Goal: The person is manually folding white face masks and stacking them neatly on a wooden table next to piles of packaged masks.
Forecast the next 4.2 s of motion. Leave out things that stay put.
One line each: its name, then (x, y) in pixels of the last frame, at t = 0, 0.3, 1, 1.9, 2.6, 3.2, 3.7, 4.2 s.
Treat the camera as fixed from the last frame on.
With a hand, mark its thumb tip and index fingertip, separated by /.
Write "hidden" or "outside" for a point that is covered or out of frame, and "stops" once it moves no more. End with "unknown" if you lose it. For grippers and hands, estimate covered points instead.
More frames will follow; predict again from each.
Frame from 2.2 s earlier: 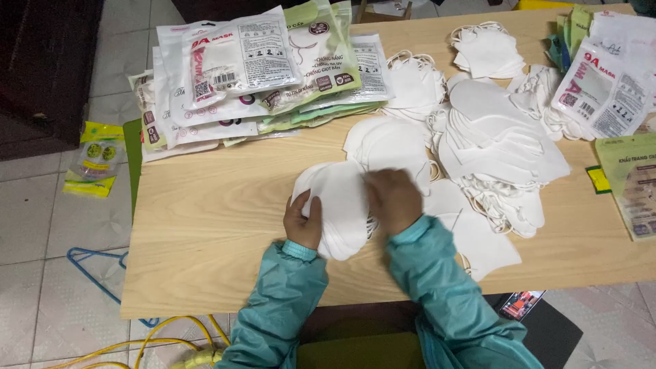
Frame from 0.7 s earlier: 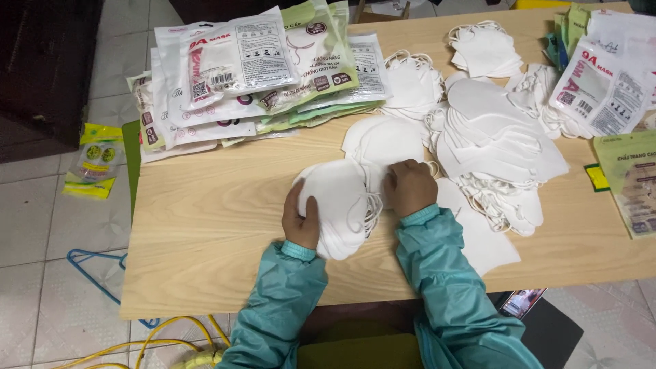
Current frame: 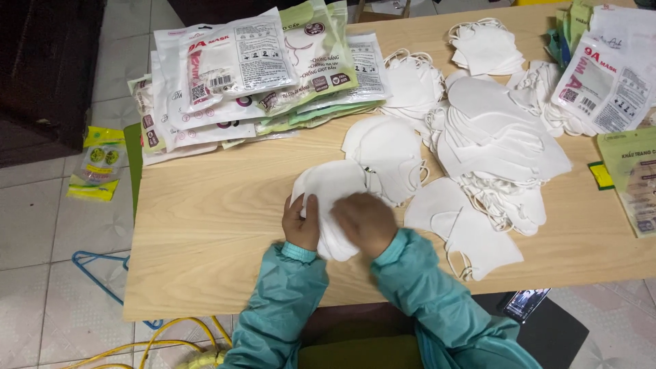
thick stack of white masks: (330, 205) (335, 207) (330, 210) (333, 196) (338, 193) (330, 190) (338, 195) (343, 197)
white face mask with logo: (392, 156) (390, 152) (347, 182) (338, 190) hidden hidden hidden hidden
white face mask: hidden hidden (395, 155) (387, 146) (359, 174) (334, 182) (341, 187) hidden
white face mask: hidden hidden hidden hidden (412, 161) (412, 161) (409, 161) (425, 158)
left hand: (312, 198)/(313, 190) (311, 198)/(312, 192) (307, 196)/(312, 188) (300, 191)/(300, 186) (316, 186)/(323, 182) (303, 179)/(304, 187) (321, 193)/(295, 164) (326, 183)/(325, 177)
right hand: (337, 215)/(336, 210) (388, 177)/(392, 168) (351, 211)/(350, 209) (382, 177)/(383, 167) (344, 195)/(345, 189) (390, 156)/(417, 133) (406, 152)/(401, 153) (429, 143)/(427, 142)

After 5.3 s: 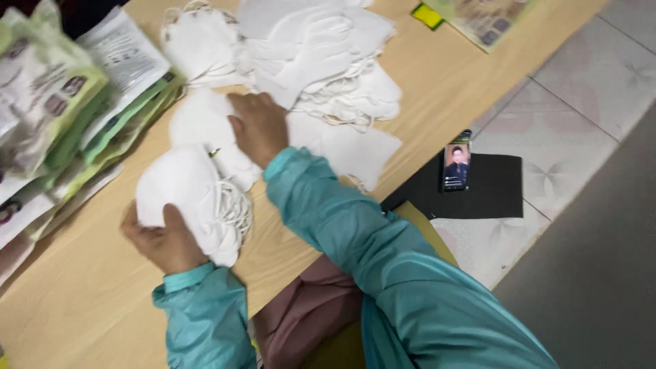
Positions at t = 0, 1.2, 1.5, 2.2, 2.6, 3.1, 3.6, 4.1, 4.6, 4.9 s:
white face mask with logo: (210, 131) (170, 195) (171, 191) (176, 188) (177, 189) (183, 192) hidden hidden hidden hidden
white face mask: hidden (216, 128) (216, 128) (216, 128) (215, 122) (217, 107) (177, 187) (186, 193) hidden hidden
white face mask: hidden hidden hidden hidden hidden hidden (214, 137) (222, 130) (196, 105) (153, 178)
left hand: (167, 207)/(134, 205) (144, 210)/(152, 194) (153, 205)/(154, 210) (167, 207)/(158, 197) (164, 206)/(154, 195) (169, 205)/(157, 196) (156, 204)/(160, 200) (170, 208)/(85, 223) (169, 206)/(162, 197) (155, 207)/(165, 196)
right hand: (230, 118)/(228, 97) (230, 113)/(238, 101) (234, 137)/(238, 107) (235, 129)/(239, 114) (226, 163)/(230, 128) (227, 122)/(228, 118) (178, 233)/(182, 216) (244, 158)/(241, 142) (221, 129)/(214, 127) (182, 198)/(179, 197)

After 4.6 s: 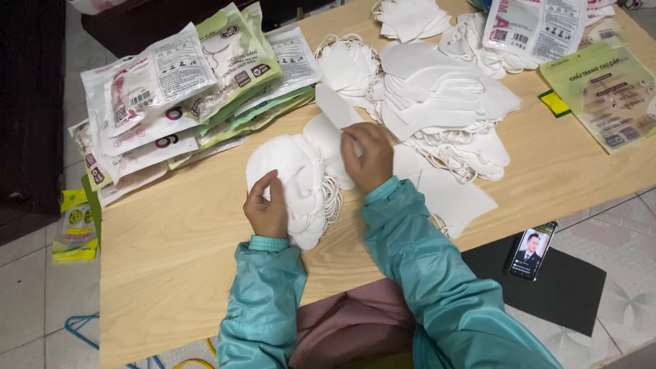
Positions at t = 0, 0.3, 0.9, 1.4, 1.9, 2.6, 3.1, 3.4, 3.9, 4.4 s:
white face mask: (338, 111) (285, 155) (284, 176) hidden hidden hidden hidden hidden hidden hidden
white face mask: hidden (342, 136) (336, 134) (306, 129) (282, 176) hidden hidden hidden hidden hidden
white face mask: hidden hidden hidden (337, 128) (337, 128) (326, 119) (286, 170) (285, 171) hidden hidden
white face mask: hidden hidden hidden hidden hidden hidden (346, 126) (334, 129) (334, 104) (285, 166)
left hand: (275, 182)/(273, 173) (267, 178)/(275, 173) (276, 183)/(269, 174) (283, 182)/(273, 180) (266, 177)/(266, 174) (279, 182)/(275, 173) (263, 178)/(258, 170) (269, 177)/(263, 166) (273, 176)/(264, 167) (263, 172)/(264, 167)
right hand: (347, 135)/(343, 132) (296, 179)/(293, 177) (344, 162)/(345, 150) (313, 158)/(307, 154) (325, 155)/(324, 145) (335, 139)/(332, 132) (312, 151)/(309, 152) (328, 169)/(330, 157) (336, 140)/(335, 128) (285, 185)/(289, 176)

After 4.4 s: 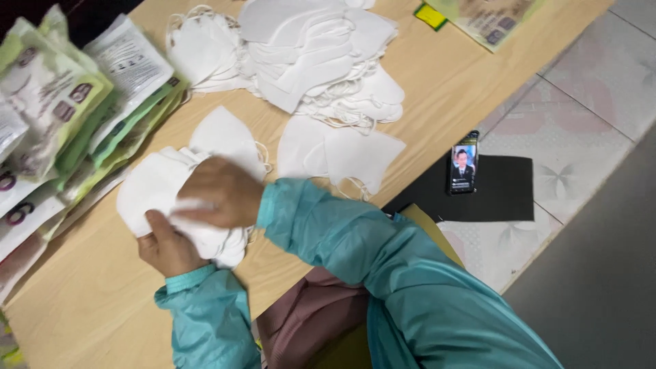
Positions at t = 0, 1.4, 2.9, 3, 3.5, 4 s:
thick stack of white masks: (179, 208) (197, 212) (202, 217) (202, 217) (180, 193) (211, 143)
thin stack of white masks: hidden hidden (144, 188) (152, 196) (97, 241) (108, 226)
white face mask: (226, 138) (161, 160) hidden hidden hidden hidden
left hand: (148, 208)/(151, 200) (156, 211)/(147, 206) (114, 237)/(150, 209) (145, 212)/(143, 202) (80, 265)/(71, 253) (106, 244)/(92, 235)
right hand: (174, 215)/(175, 203) (199, 157)/(195, 150) (171, 178)/(165, 156) (172, 191)/(166, 169) (210, 270)/(154, 229) (231, 190)/(195, 168)

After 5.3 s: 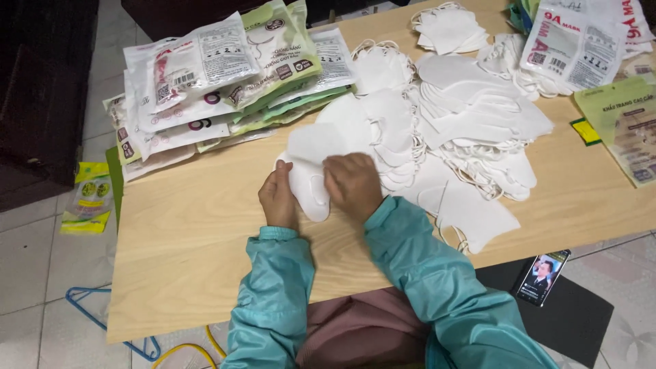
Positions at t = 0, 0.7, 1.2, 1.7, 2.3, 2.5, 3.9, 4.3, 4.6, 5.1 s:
thin stack of white masks: (305, 184) (297, 179) (298, 183) (300, 183) (298, 185) (300, 192) (308, 184) (310, 190) (312, 195) (288, 181)
white face mask: (318, 147) (297, 177) hidden hidden hidden hidden hidden hidden hidden hidden
white face mask: hidden (345, 124) (342, 132) (300, 179) hidden hidden hidden hidden hidden hidden
white face mask: hidden hidden hidden (340, 131) (319, 135) (299, 161) hidden hidden hidden hidden
white face mask: hidden hidden hidden hidden hidden hidden (375, 122) (333, 143) (315, 166) (289, 175)
left hand: (282, 164)/(290, 164) (272, 172)/(277, 170) (273, 177)/(276, 164) (277, 175)/(271, 165) (268, 165)/(275, 165) (273, 161)/(281, 164) (287, 177)/(282, 162) (292, 164)/(289, 159) (290, 168)/(292, 163) (258, 177)/(255, 171)
right hand: (326, 172)/(323, 164) (344, 166)/(344, 149) (366, 143)/(365, 140) (321, 173)/(321, 165) (337, 168)/(331, 155) (317, 183)/(312, 174) (383, 149)/(384, 144) (329, 172)/(328, 169) (306, 195)/(311, 180) (370, 165)/(370, 145)

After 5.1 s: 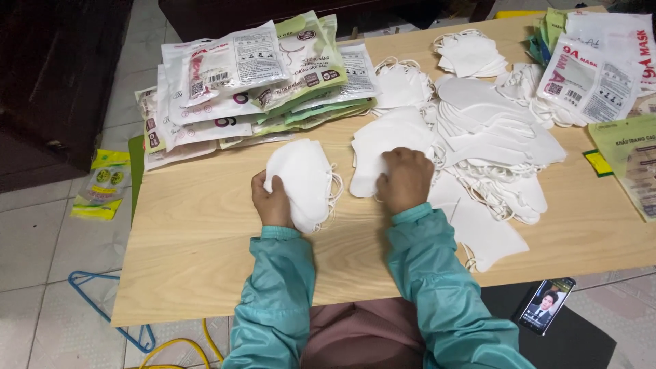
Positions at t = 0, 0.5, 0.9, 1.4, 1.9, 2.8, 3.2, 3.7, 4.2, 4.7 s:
thin stack of white masks: (301, 184) (319, 192) (316, 195) (327, 195) (324, 196) (326, 196) (326, 196) (335, 208) (324, 194) (325, 195)
white face mask: (390, 141) (386, 146) (353, 167) (329, 190) hidden hidden hidden hidden hidden hidden
white face mask: hidden hidden hidden (392, 139) (385, 148) (327, 192) hidden hidden hidden hidden
white face mask with logo: hidden hidden hidden hidden hidden (383, 150) (385, 152) (337, 169) (321, 188) (323, 190)
left hand: (272, 178)/(270, 172) (292, 181)/(298, 169) (295, 174)/(299, 168) (305, 176)/(305, 173) (303, 179)/(300, 171) (307, 175)/(308, 176) (305, 178)/(301, 174) (299, 165)/(314, 179) (304, 177)/(303, 175) (307, 177)/(301, 162)
right hand: (382, 176)/(384, 158) (390, 163)/(409, 138) (380, 155)/(387, 140) (369, 160)/(371, 147) (393, 160)/(403, 143) (388, 149)/(398, 138) (401, 158)/(409, 143) (362, 155)/(361, 148) (387, 147)/(401, 129) (405, 148)/(405, 141)

